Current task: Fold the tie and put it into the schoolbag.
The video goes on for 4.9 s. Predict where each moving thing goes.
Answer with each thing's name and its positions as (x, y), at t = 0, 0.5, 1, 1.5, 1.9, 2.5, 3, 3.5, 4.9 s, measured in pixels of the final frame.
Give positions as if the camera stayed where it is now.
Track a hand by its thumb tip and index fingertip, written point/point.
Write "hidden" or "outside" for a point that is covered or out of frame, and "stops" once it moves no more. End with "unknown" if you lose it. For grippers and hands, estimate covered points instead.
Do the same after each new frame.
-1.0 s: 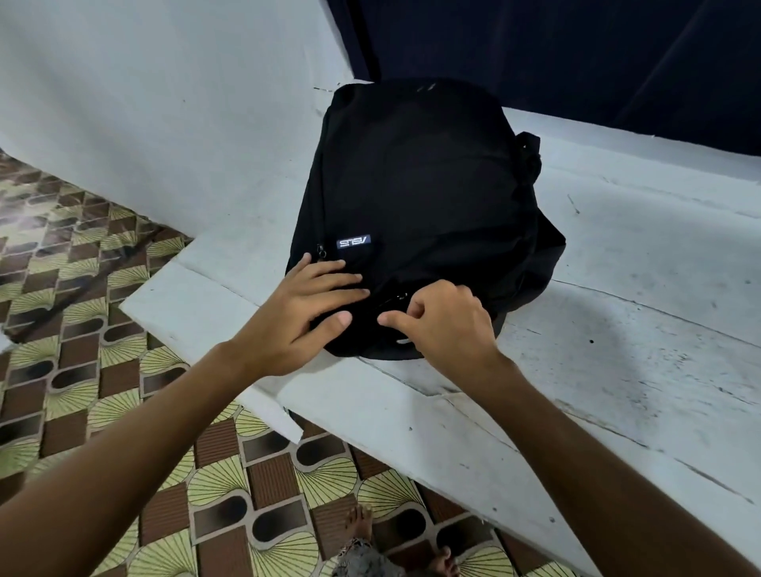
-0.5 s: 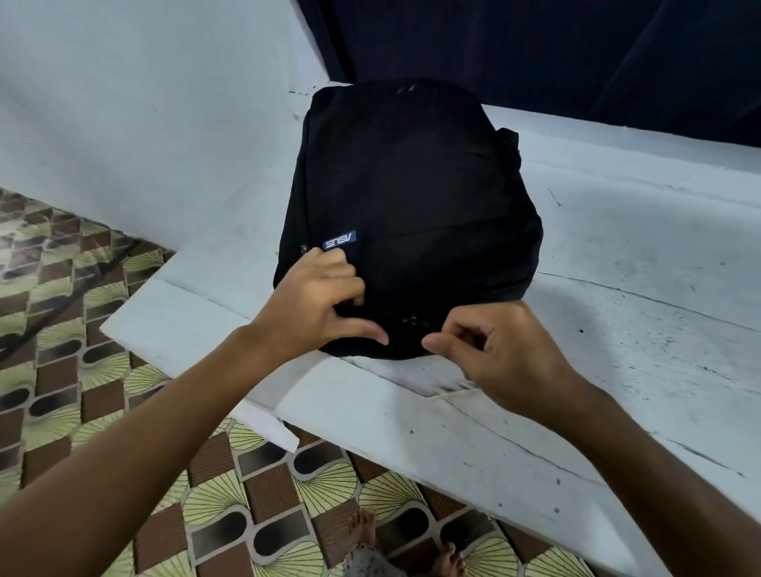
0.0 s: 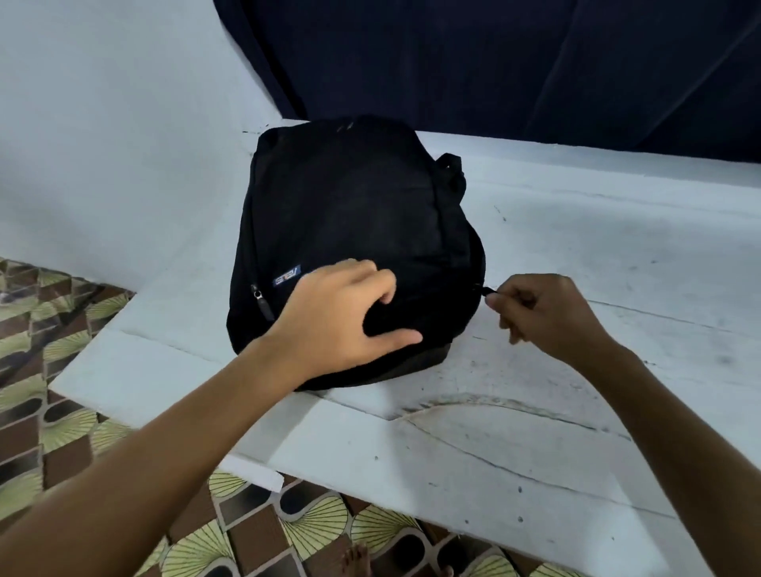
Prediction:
black ASUS backpack: (354, 244) (352, 247) (327, 257) (326, 263) (323, 265) (318, 272) (307, 283) (297, 284) (342, 178)
left hand: (421, 334)/(374, 307) (456, 339)/(396, 304) (378, 395)/(339, 298) (392, 400)/(368, 312) (395, 426)/(372, 323) (395, 424)/(375, 325) (220, 275)/(198, 255) (216, 289)/(226, 308) outside
right hand: (487, 296)/(497, 316) (467, 299)/(485, 320) (385, 344)/(413, 367) (434, 333)/(447, 347) (457, 222)/(462, 237) (444, 239)/(444, 239) (416, 285)/(403, 314) (369, 330)/(366, 375) outside

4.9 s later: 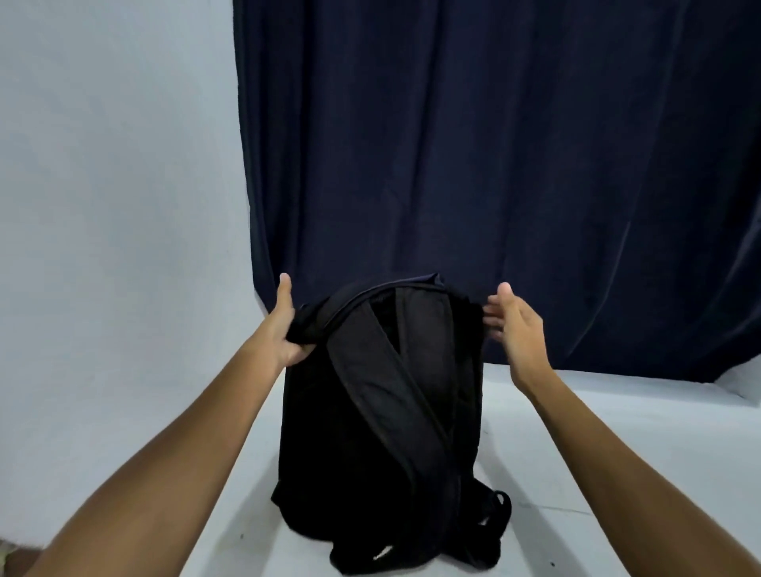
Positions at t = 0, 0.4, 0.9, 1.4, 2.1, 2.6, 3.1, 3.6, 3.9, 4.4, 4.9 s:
black ASUS backpack: (383, 422) (380, 411) (398, 433) (287, 463) (342, 452) (336, 422) (319, 408) (374, 400) (488, 410) (507, 408) (526, 337)
left hand: (291, 267)/(328, 306) (281, 301)/(291, 327) (378, 343)/(369, 341) (275, 452)/(238, 373) (338, 512)/(233, 419) (283, 478)/(253, 419) (311, 450)/(198, 379) (329, 366)/(303, 337) (436, 352)/(418, 328) (459, 352)/(438, 336) (483, 294)/(476, 291)
right hand: (502, 285)/(483, 306) (479, 287)/(443, 306) (511, 307)/(460, 323) (334, 333)/(312, 377) (425, 303)/(399, 322) (425, 320)/(390, 330) (408, 303)/(390, 329) (487, 296)/(446, 318) (605, 306)/(570, 323) (566, 379)/(564, 377) (568, 304)/(565, 306)

